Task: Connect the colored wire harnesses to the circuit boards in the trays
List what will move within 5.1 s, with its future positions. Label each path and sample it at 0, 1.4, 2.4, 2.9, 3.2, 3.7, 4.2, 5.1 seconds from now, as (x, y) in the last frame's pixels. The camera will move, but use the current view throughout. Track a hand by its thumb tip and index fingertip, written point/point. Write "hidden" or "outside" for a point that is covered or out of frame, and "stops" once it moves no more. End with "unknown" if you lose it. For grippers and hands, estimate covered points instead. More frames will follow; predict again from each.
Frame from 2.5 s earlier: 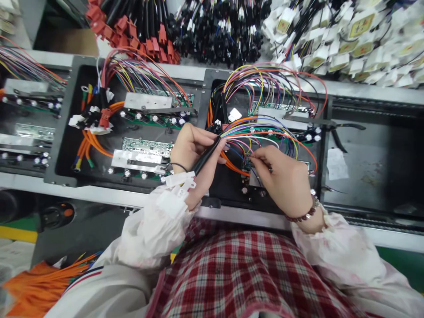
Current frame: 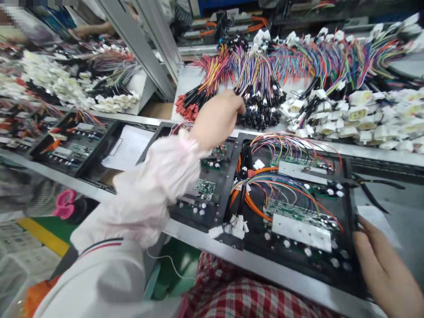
wire harness with black connectors: hidden (263, 181) (254, 177) (251, 174) (251, 174) (248, 173) stops
black tray with circuit boards: (291, 208) (288, 193) stops
left hand: (231, 113)/(243, 118) (284, 192)/(263, 178) (270, 184)/(252, 173) (263, 177)/(248, 173) (262, 177)/(246, 174) (263, 178)/(246, 173) (267, 183)/(247, 175) (255, 177)/(241, 175)
right hand: (354, 238)/(357, 213) (372, 243)/(358, 222) (315, 229)/(316, 230) (292, 209)/(290, 207) (292, 207)/(290, 207) (281, 211)/(281, 204) (286, 210)/(284, 199) (305, 218)/(305, 216)

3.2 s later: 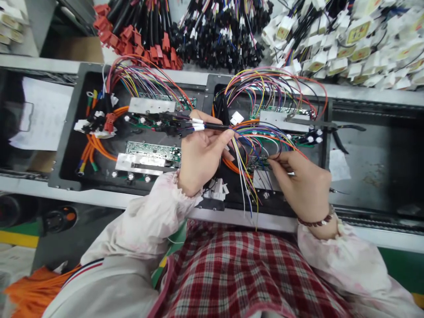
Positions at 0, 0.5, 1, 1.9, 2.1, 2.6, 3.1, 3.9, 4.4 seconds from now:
right hand: (271, 162)/(270, 162) (261, 168)/(260, 161) (266, 165)/(264, 154) (283, 171)/(284, 169) (283, 172)/(284, 169) (286, 172)/(283, 170) (279, 170)/(278, 169) (316, 170)/(313, 169) (306, 168)/(305, 169)

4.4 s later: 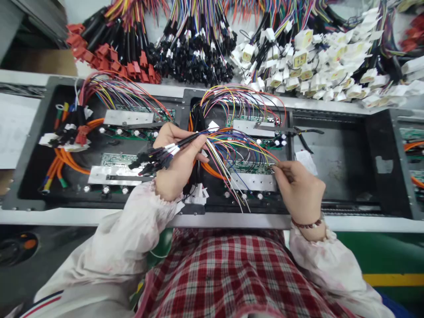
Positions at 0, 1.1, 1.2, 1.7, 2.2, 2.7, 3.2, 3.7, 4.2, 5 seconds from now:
wire harness with black connectors: (194, 137) (190, 137) (191, 138) (192, 138) (185, 141) (189, 138) (189, 138) (188, 138) (185, 140) (185, 139)
left hand: (210, 135)/(188, 139) (205, 135)/(188, 139) (204, 136)/(187, 139) (205, 134)/(188, 140) (201, 131)/(188, 143) (203, 134)/(186, 137) (205, 136)/(186, 139) (204, 135)/(185, 139) stops
right hand: (274, 167)/(275, 169) (246, 167)/(246, 167) (246, 167)/(247, 168) (239, 171)/(244, 165) (232, 169)/(229, 159) (264, 168)/(263, 166) (262, 167)/(262, 167) (257, 171)/(263, 169) (247, 168)/(247, 168) (248, 169)/(248, 169)

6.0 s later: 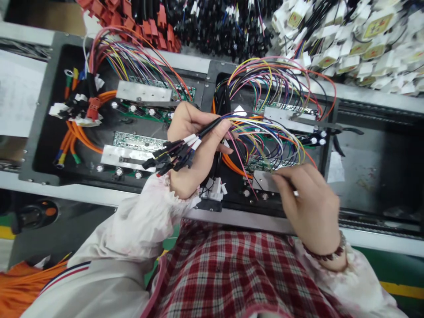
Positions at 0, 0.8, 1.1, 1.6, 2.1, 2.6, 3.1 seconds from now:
left hand: (233, 122)/(211, 122) (235, 123)/(212, 126) (235, 123)/(213, 124) (230, 122)/(211, 130) stops
right hand: (277, 178)/(275, 178) (273, 164)/(271, 163) (272, 164)/(270, 163) (269, 169)/(267, 167) (267, 177)/(270, 174) (270, 167)/(270, 165) (271, 166)/(270, 166)

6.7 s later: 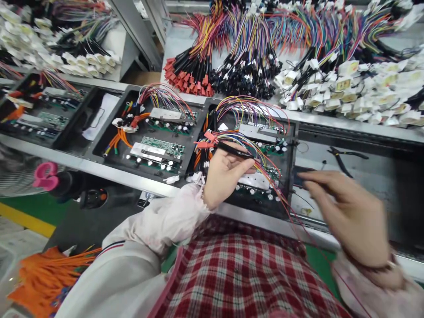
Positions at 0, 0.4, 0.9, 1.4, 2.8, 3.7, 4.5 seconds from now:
wire harness with red connectors: (242, 154) (213, 142) (205, 143) (204, 143) (203, 142) stops
left hand: (258, 161)/(243, 152) (235, 147)/(214, 143) (223, 140)/(203, 143) (218, 141)/(200, 142) (220, 138)/(199, 141) (217, 138)/(199, 142) (216, 139)/(196, 143)
right hand: (293, 180)/(288, 173) (291, 185)/(292, 186) (285, 179)/(286, 178) (284, 179)/(285, 178) (286, 186)/(285, 184) (283, 180)/(282, 180) (280, 203)/(282, 201)

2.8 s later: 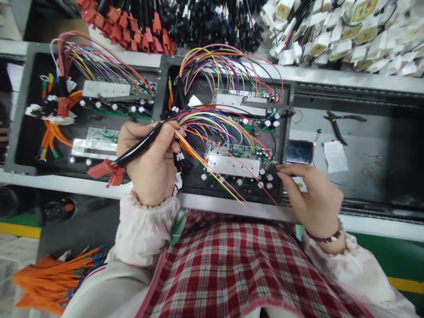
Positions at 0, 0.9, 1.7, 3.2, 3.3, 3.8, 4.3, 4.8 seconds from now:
wire harness with red connectors: (154, 135) (153, 134) (149, 137) (146, 141) (142, 141) (143, 144) (144, 143) (169, 139)
left hand: (179, 126)/(149, 134) (175, 125)/(149, 135) (173, 128)/(146, 137) (170, 126)/(149, 140) (169, 126)/(147, 138) (167, 130)/(148, 140) (167, 130)/(148, 138) (171, 136)/(171, 148)
right hand: (279, 174)/(277, 171) (275, 167)/(274, 167) (272, 194)/(275, 191) (252, 188)/(253, 189) (254, 182)/(253, 181) (254, 157)/(255, 155) (247, 158)/(252, 155) (212, 155)/(210, 151)

